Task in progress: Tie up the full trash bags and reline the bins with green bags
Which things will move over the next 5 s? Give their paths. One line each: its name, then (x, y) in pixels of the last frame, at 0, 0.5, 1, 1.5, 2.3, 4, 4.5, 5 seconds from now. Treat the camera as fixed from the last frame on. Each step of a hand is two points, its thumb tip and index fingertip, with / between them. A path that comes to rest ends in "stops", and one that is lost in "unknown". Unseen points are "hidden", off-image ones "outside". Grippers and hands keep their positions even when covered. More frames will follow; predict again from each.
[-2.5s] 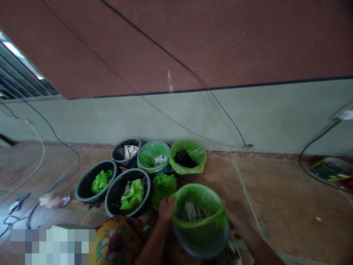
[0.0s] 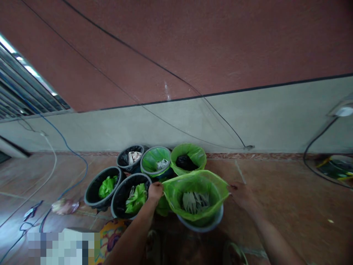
green drawstring bag filled with paper trash: (196, 197) (197, 202) (194, 200) (191, 207) (189, 201) (190, 204) stops
left hand: (162, 186)/(165, 188) (170, 183)/(172, 179) (182, 176)/(185, 174) (188, 192)/(192, 183) (175, 177)/(179, 183) (190, 186)/(190, 196) (190, 192)/(194, 194) (192, 186)/(195, 185)
right hand: (229, 187)/(226, 190) (222, 184)/(218, 181) (197, 184)/(196, 173) (187, 176)/(185, 181) (210, 207)/(211, 203) (192, 182)/(193, 188) unknown

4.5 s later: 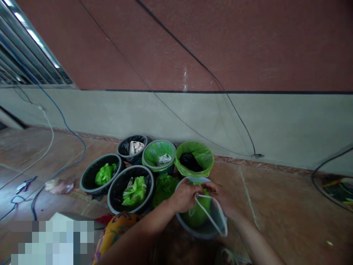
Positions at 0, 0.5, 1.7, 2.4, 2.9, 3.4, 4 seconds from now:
left hand: (199, 196)/(203, 199) (203, 191)/(206, 191) (199, 184)/(199, 191) (203, 197)/(199, 206) (199, 197)/(199, 196) (196, 193)/(204, 193) (200, 189)/(202, 194)

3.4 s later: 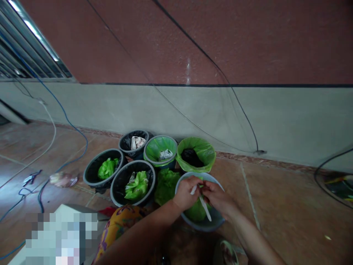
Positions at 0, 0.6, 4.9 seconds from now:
green drawstring bag filled with paper trash: (196, 208) (198, 206) (222, 168)
empty green bin liner: (166, 185) (166, 185) (172, 162)

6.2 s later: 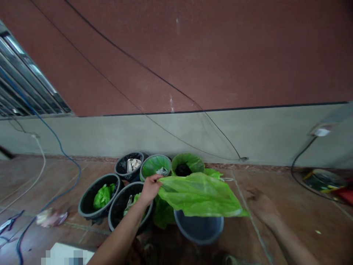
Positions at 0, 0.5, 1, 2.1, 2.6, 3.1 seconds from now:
empty green bin liner: (200, 196) (195, 206) (195, 204) (197, 219) (199, 209) (204, 215)
left hand: (161, 184)/(165, 181) (178, 186)/(182, 181) (167, 190)/(167, 184) (199, 206)/(199, 208) (173, 190)/(176, 187) (175, 190)/(177, 190)
right hand: (246, 197)/(242, 190) (203, 195)/(200, 193) (229, 192)/(225, 191) unknown

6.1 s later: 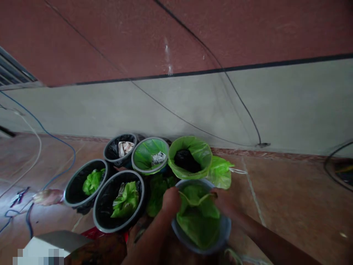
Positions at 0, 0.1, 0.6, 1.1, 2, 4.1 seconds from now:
empty green bin liner: (199, 216) (199, 215) (202, 209) (201, 223) (203, 230) (205, 224)
left hand: (175, 196)/(178, 196) (168, 194)/(171, 195) (178, 199)/(173, 191) (170, 228)/(168, 211) (205, 207)/(204, 200) (183, 190)/(185, 190)
right hand: (216, 196)/(214, 197) (219, 196)/(217, 197) (225, 195)/(225, 197) (223, 201)/(223, 204) (214, 203)/(214, 201) unknown

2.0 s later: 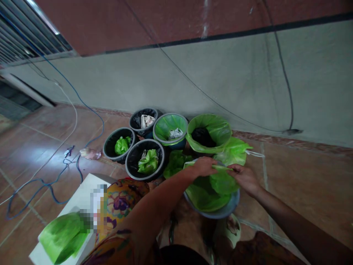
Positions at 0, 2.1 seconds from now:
left hand: (217, 172)/(216, 168) (197, 160)/(198, 160)

